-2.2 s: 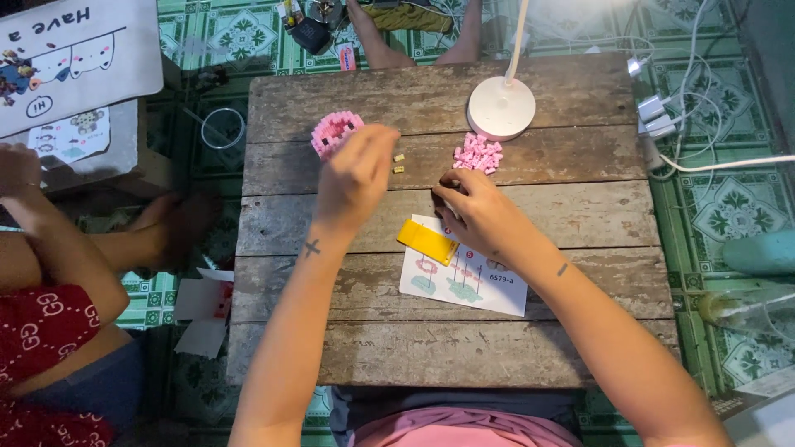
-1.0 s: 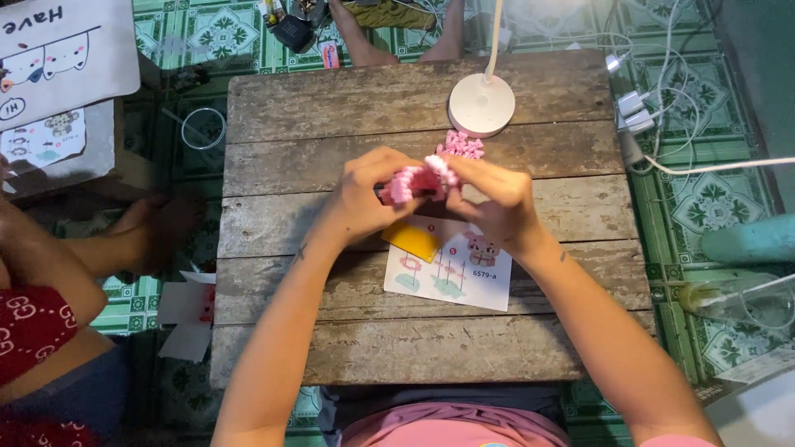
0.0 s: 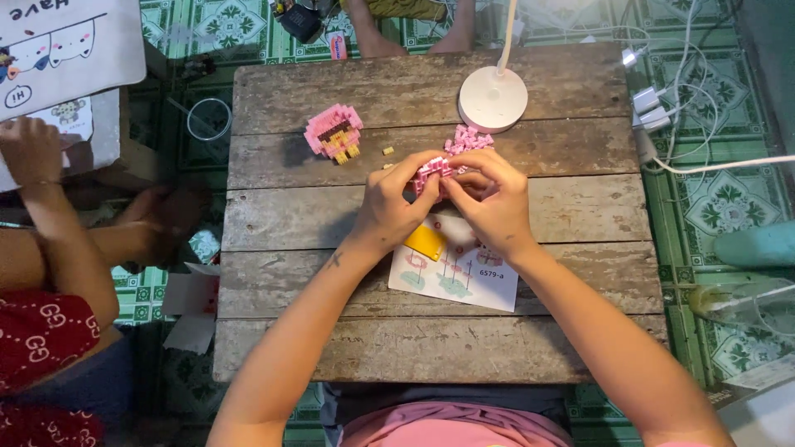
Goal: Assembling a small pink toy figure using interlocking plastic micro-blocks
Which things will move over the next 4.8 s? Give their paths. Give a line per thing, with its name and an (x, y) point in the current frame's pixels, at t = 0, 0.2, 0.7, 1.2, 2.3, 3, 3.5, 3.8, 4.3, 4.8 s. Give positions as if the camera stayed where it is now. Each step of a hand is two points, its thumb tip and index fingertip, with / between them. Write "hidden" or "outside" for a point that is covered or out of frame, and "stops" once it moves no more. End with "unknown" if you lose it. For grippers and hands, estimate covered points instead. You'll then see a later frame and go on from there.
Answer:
pink and white block section: (434, 173) (431, 174) (425, 171) (429, 175) (434, 170) (412, 174) stops
thin pink block ring: hidden hidden (423, 179) (427, 182) (412, 254) stops
left hand: (438, 176)/(446, 155) (433, 176)/(442, 159) (435, 177)/(437, 151) (435, 188)/(445, 151) (445, 187)/(452, 145) (438, 180)/(431, 169) (437, 173)/(423, 170) (443, 173)/(444, 159) (439, 166)/(441, 158) (445, 173)/(446, 162)

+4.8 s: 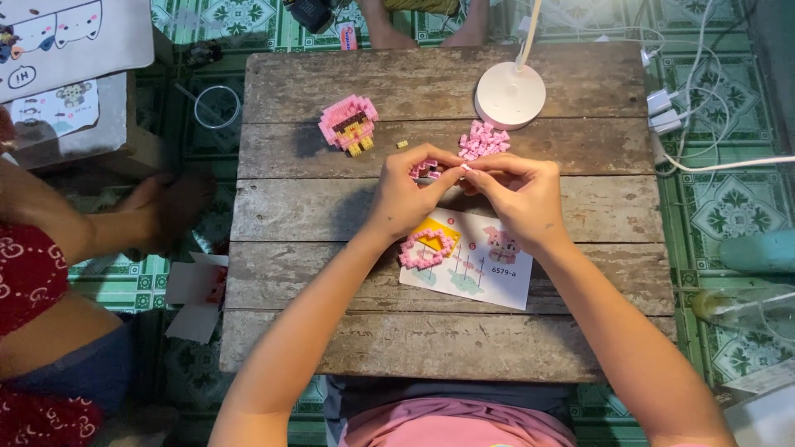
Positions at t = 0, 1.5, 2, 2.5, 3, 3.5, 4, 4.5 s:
pink and white block section: (427, 170) (456, 169) (461, 181) (466, 176) (464, 175) (456, 209) (450, 190) (461, 159)
right hand: (469, 172)/(468, 162) (464, 164)/(463, 157) (466, 177)/(464, 180) (472, 170)/(476, 167) (472, 166)/(471, 166) (473, 170)/(469, 174) (459, 186)/(458, 178) (470, 171)/(468, 169)

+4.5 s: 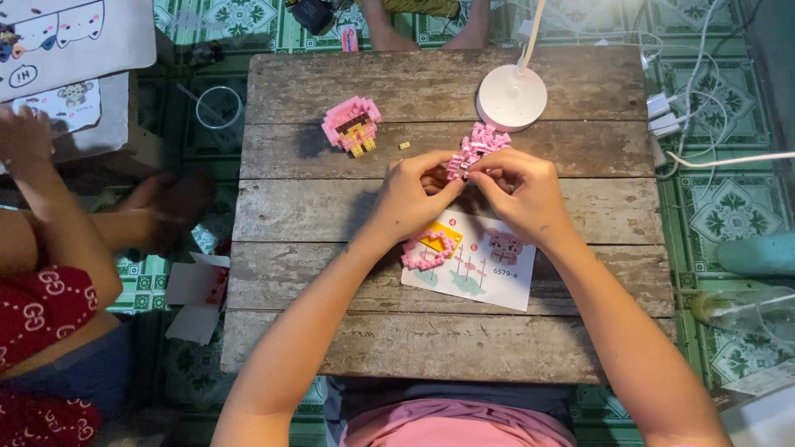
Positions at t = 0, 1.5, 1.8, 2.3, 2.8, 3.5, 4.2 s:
pink and white block section: (463, 161) (460, 159) (469, 158) (469, 161) (464, 191) stops
left hand: (461, 185)/(463, 157) (458, 179)/(459, 152) (459, 180)/(462, 163) (463, 182)/(465, 166) (466, 168)/(472, 155) stops
right hand: (472, 173)/(470, 171) (468, 173)/(465, 167) (471, 175)/(469, 174) (489, 154)/(491, 140) (477, 163)/(475, 158) (468, 169)/(470, 158) (469, 176)/(468, 176)

